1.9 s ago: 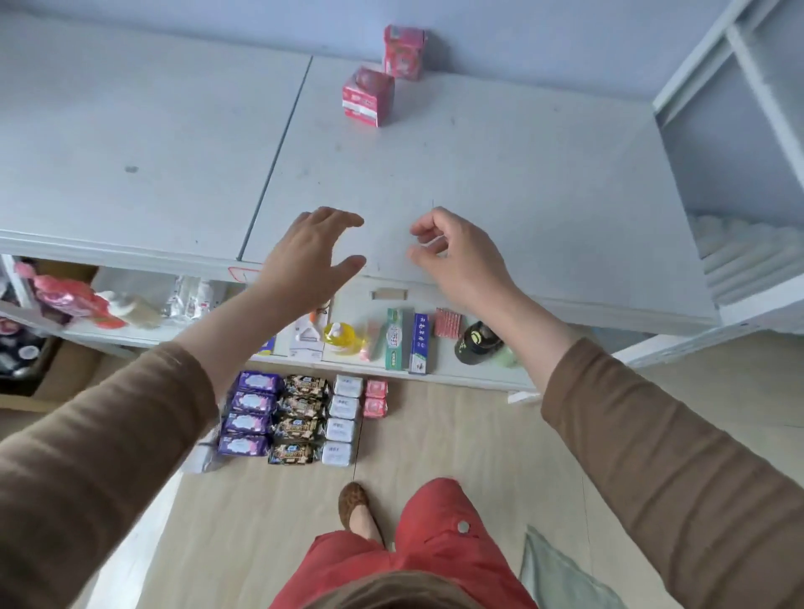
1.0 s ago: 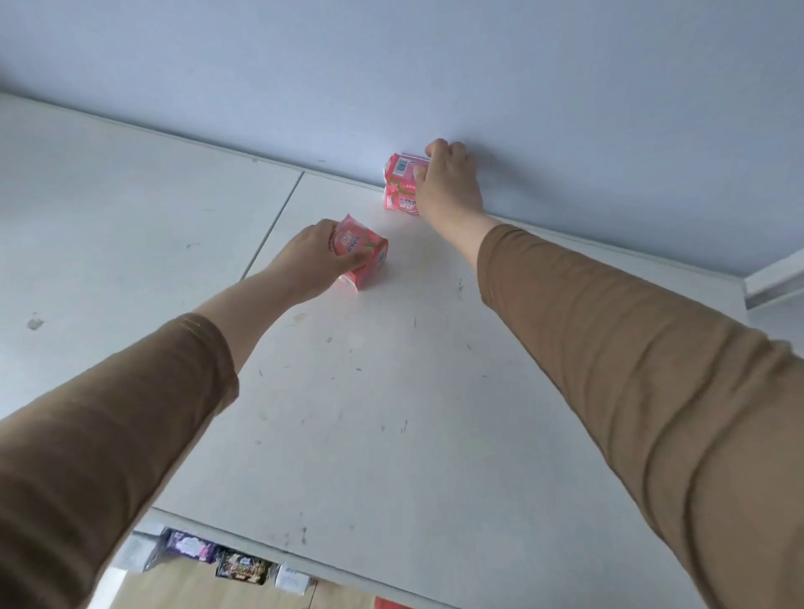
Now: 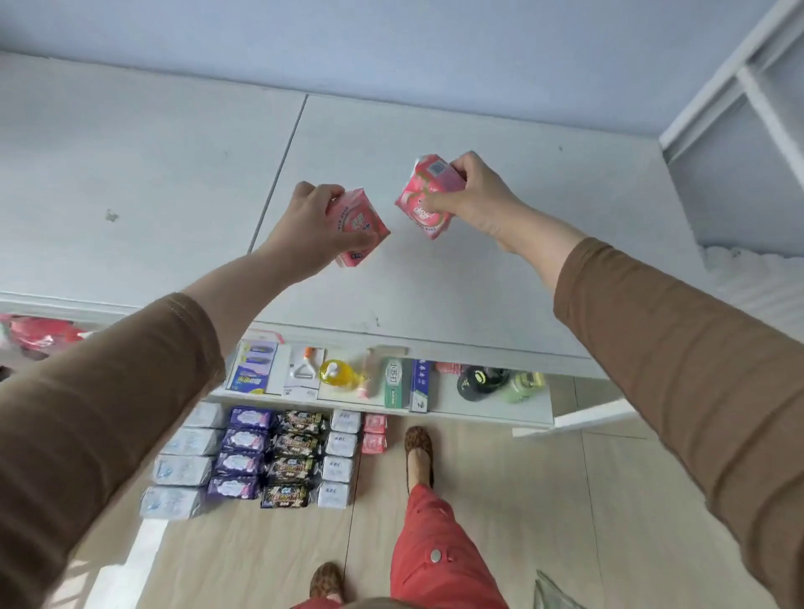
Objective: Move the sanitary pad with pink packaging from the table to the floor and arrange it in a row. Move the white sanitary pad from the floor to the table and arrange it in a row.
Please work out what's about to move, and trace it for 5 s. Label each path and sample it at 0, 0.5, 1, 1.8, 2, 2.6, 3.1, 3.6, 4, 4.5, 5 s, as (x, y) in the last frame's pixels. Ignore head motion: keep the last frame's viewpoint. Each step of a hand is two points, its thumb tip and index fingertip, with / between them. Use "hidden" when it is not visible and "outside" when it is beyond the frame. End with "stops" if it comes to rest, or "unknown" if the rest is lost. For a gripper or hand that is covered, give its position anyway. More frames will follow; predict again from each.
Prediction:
pink sanitary pad pack: (358, 226) (348, 477) (348, 592) (357, 530) (362, 521) (367, 500) (372, 494) stops
pink sanitary pad pack: (428, 196) (444, 481) (422, 590) (387, 497) (375, 474) (374, 466) stops
left hand: (372, 235)/(344, 194) (369, 505)/(347, 428) outside/(347, 549) (361, 542)/(357, 512) (365, 532)/(361, 506) (363, 509)/(368, 482) (362, 505)/(366, 483) (357, 507)/(360, 483) (306, 551)/(307, 521) (181, 577)/(180, 547) (81, 573)/(92, 542)
right hand: (422, 203)/(443, 182) (444, 480)/(437, 432) (417, 590)/(416, 550) (381, 503)/(391, 480) (371, 489)/(383, 466) (375, 479)/(383, 461) (378, 483)/(384, 470) (387, 487)/(391, 472) (360, 542)/(361, 525) (254, 549)/(258, 527) (140, 555)/(155, 528)

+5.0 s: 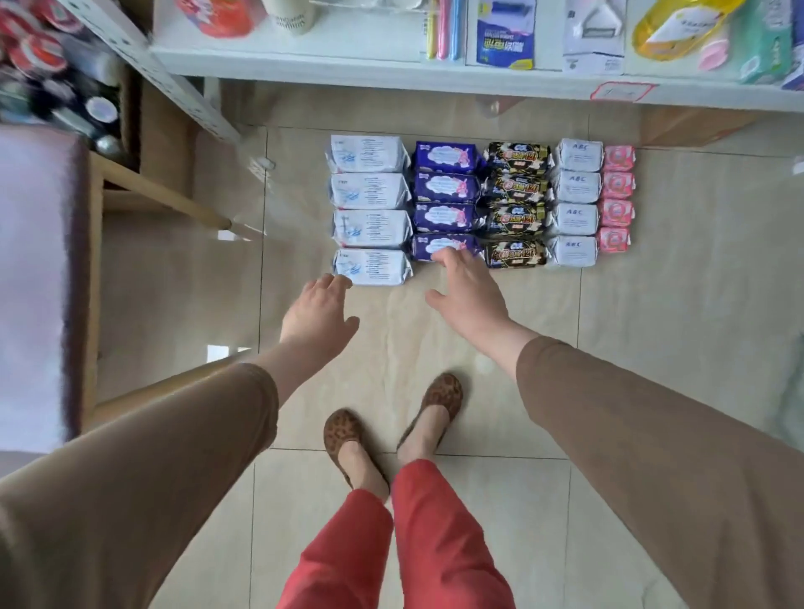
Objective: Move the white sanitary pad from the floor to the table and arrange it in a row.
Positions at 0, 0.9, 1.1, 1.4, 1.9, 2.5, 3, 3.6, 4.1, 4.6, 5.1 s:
large white ABC sanitary pad pack: (372, 227) (375, 229) (376, 232) (366, 244) (290, 153) hidden hidden hidden hidden hidden hidden
large white ABC sanitary pad pack: (372, 266) (363, 275) (359, 285) (367, 301) (399, 218) hidden hidden hidden hidden hidden hidden
left hand: (353, 317)/(347, 283) (353, 247)/(352, 215) (359, 256)/(351, 215) (350, 271)/(336, 236) (255, 210)/(228, 140) unknown
right hand: (432, 290)/(437, 260) (376, 294)/(383, 264) (380, 301)/(379, 266) (385, 321)/(387, 289) (425, 269)/(447, 185) unknown

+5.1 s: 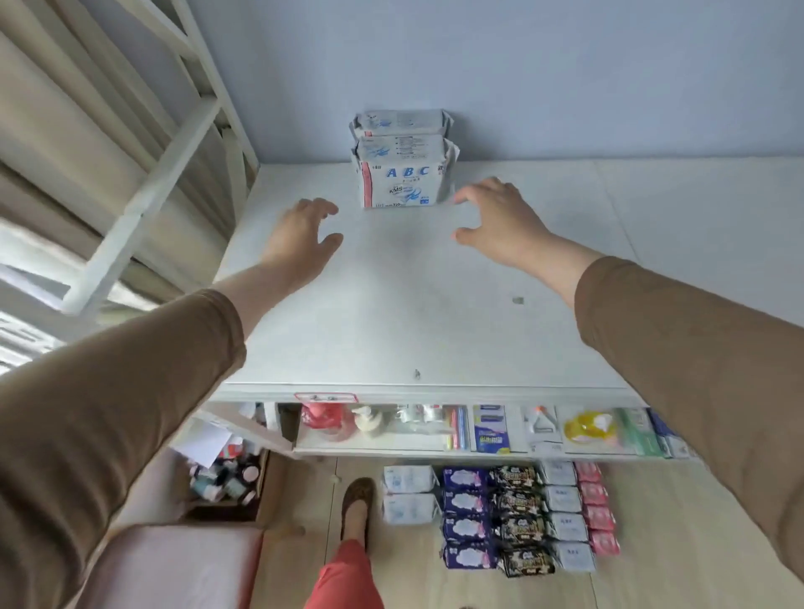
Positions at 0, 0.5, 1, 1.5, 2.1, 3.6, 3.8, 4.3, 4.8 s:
large white ABC sanitary pad pack: (410, 478) (410, 478) (410, 478) (410, 478) (415, 484) (401, 425) (414, 339) (404, 221) (405, 190)
large white ABC sanitary pad pack: (410, 509) (410, 509) (410, 509) (410, 509) (397, 532) (580, 419) (571, 348) (506, 273) (445, 262)
left hand: (336, 234)/(333, 210) (369, 434)/(372, 401) (378, 592)/(381, 561) (390, 528)/(392, 506) (404, 501)/(398, 464) (362, 465)/(351, 365) (380, 374)/(370, 288) (384, 243)/(376, 187) (391, 215)/(377, 169)
right hand: (456, 234)/(455, 200) (489, 434)/(481, 400) (459, 585)/(457, 552) (434, 539)/(430, 509) (418, 549)/(414, 521) (651, 502)/(631, 384) (639, 406)/(622, 309) (542, 296)/(536, 230) (471, 274)/(468, 218)

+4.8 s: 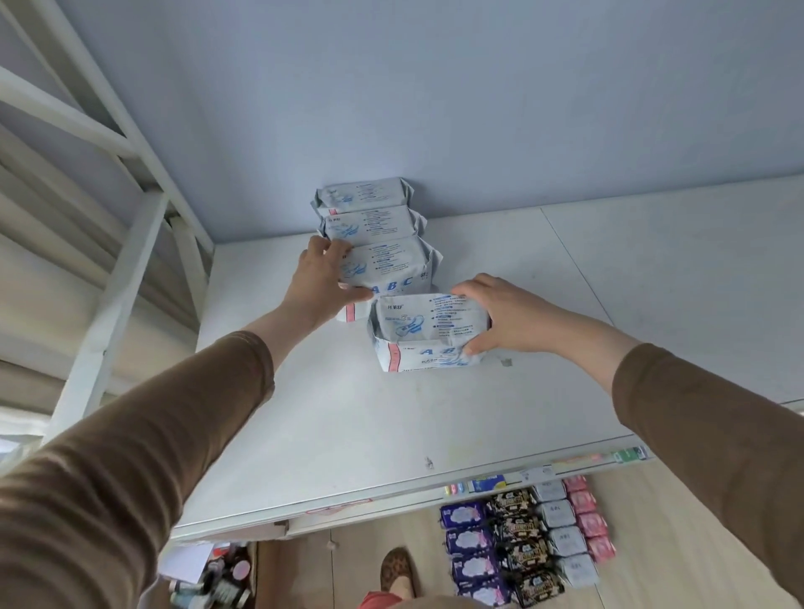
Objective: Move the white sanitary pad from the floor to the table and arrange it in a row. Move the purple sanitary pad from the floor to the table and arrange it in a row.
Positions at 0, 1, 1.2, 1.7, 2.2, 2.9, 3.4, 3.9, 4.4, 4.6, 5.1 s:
large white ABC sanitary pad pack: (428, 330) (385, 314) (386, 322) stops
purple sanitary pad pack: (475, 568) (475, 568) (475, 568) (475, 568) (475, 568) (481, 569) (469, 586) outside (478, 556) (488, 430) (519, 240)
purple sanitary pad pack: (482, 595) (482, 595) (482, 595) (482, 595) (482, 595) (479, 607) outside (552, 607) (625, 508) (628, 410) (619, 288)
left hand: (371, 296)/(350, 250) (319, 389)/(310, 351) (364, 444)/(350, 402) outside/(486, 595) outside (466, 585)/(462, 557) (458, 603)/(449, 583) outside (456, 600)/(429, 534) (464, 467)/(443, 410) (504, 255)/(483, 240)
right hand: (463, 352)/(450, 294) (423, 332)/(418, 283) (465, 382)/(452, 338) (596, 597)/(577, 547) outside outside/(490, 595) outside outside/(559, 578) (659, 537)/(628, 466) (657, 434)/(635, 374) (649, 300)/(633, 264)

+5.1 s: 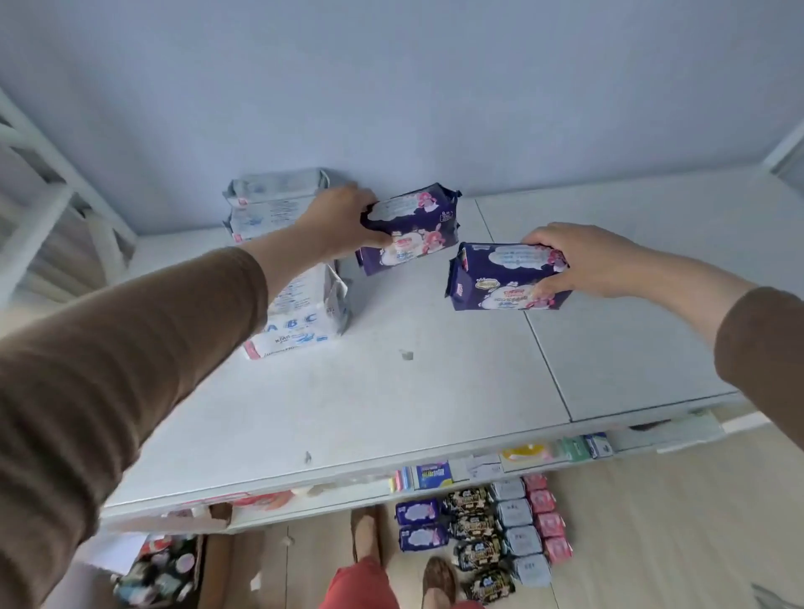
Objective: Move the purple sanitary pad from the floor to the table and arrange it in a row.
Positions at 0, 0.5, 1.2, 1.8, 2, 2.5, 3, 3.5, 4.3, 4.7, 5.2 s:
purple sanitary pad pack: (408, 227) (379, 183) (375, 177) stops
purple sanitary pad pack: (506, 276) (437, 247) (384, 219) (381, 206) stops
purple sanitary pad pack: (418, 511) (418, 511) (418, 511) (418, 511) (418, 511) (418, 511) (418, 511) (417, 511) (397, 538) (390, 584) (428, 532)
purple sanitary pad pack: (422, 537) (422, 537) (422, 537) (422, 537) (422, 537) (422, 537) (422, 537) (421, 537) (420, 591) (464, 587) (576, 512)
left hand: (389, 242)/(370, 227) (363, 191)/(354, 171) (324, 165)/(324, 161) (334, 247)/(335, 237) (360, 338)/(358, 319) outside/(407, 594) outside/(404, 608) (407, 537)/(405, 514) (388, 557)/(380, 538) outside/(371, 582) (407, 575)/(388, 514)
right hand: (535, 289)/(523, 252) (453, 255)/(448, 225) (398, 223)/(397, 185) (410, 267)/(405, 237) (443, 344)/(437, 310) (505, 598)/(497, 569) outside/(460, 588) (442, 547)/(433, 529) (439, 608)/(431, 575) outside/(475, 566) (628, 557)/(599, 482)

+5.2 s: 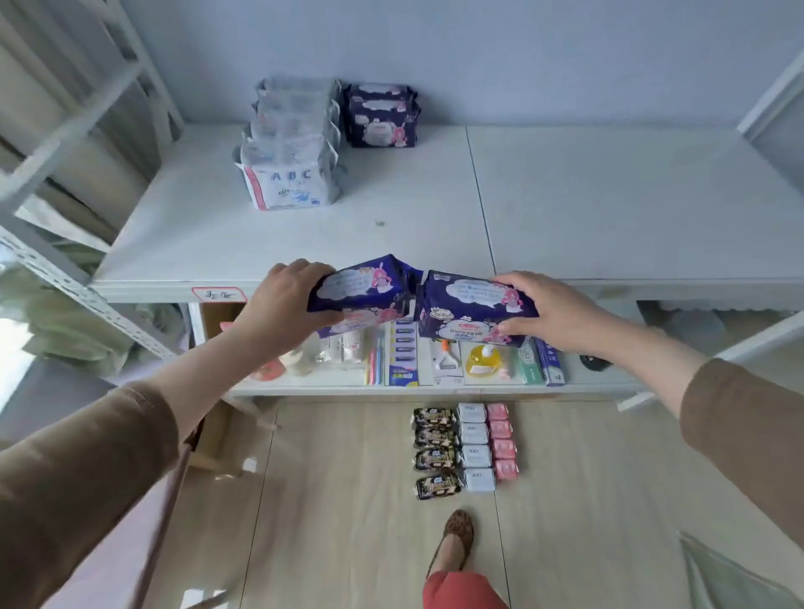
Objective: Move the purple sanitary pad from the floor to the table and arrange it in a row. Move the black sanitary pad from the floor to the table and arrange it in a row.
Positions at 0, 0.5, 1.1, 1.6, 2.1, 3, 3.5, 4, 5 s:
purple sanitary pad pack: (361, 293) (414, 157) (387, 125) (380, 108) (380, 108) hidden hidden hidden hidden
purple sanitary pad pack: (474, 309) (508, 192) (425, 156) (383, 151) (377, 141) hidden hidden hidden hidden
black sanitary pad pack: (436, 458) (436, 458) (436, 458) (436, 458) (436, 458) (436, 458) (436, 458) (439, 455) (400, 437)
black sanitary pad pack: (438, 485) (438, 485) (438, 485) (438, 485) (438, 485) (438, 485) (438, 485) (435, 482) (469, 453)
left hand: (341, 314)/(335, 278) (390, 174)/(388, 142) (373, 137)/(370, 115) (355, 104)/(354, 97) (340, 116)/(342, 109) (422, 410)/(418, 393) (414, 501)/(412, 479) (424, 467)/(425, 447) (390, 457)/(381, 432)
right hand: (499, 328)/(490, 281) (529, 208)/(524, 167) (444, 170)/(441, 143) (402, 159)/(398, 133) (395, 155)/(392, 122) (488, 397)/(482, 379) (469, 497)/(465, 474) (457, 491)/(449, 473) (487, 469)/(487, 442)

